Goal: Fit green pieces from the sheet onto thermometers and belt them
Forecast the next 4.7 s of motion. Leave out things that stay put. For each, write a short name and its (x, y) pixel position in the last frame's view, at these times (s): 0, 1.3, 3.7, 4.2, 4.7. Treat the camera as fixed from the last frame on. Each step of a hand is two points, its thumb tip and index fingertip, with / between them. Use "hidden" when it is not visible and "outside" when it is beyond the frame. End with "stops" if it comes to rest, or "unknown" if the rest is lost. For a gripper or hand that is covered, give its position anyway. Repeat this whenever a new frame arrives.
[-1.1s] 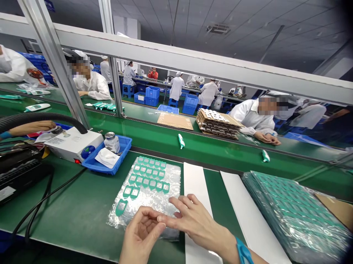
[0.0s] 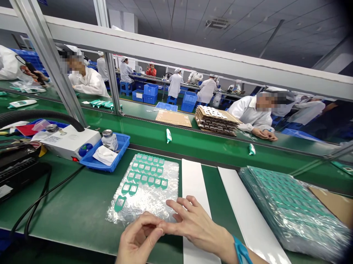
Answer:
white and green thermometer: (252, 149) (252, 149) (171, 173) (79, 236) outside
left hand: (163, 227)/(162, 227) (186, 227)/(187, 212) unknown
right hand: (177, 213)/(158, 223) (210, 182)/(208, 182) (177, 204)/(168, 200) (127, 198)/(125, 199) (121, 206)/(120, 210)

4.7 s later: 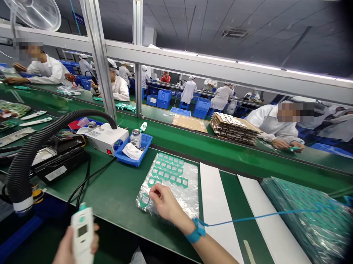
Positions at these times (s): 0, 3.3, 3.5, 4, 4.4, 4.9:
white and green thermometer: (83, 236) (224, 218) (220, 222) (215, 220) stops
green display frame piece: (145, 201) (201, 229) (199, 229) (195, 223) stops
left hand: (78, 223)/(90, 220) (214, 218)/(212, 226) (202, 207)/(215, 225) (198, 208)/(207, 218) (199, 207)/(207, 215) (200, 208)/(206, 216)
right hand: (151, 194)/(150, 198) (220, 188)/(219, 190) (220, 195)/(220, 199) (206, 210)/(207, 216) stops

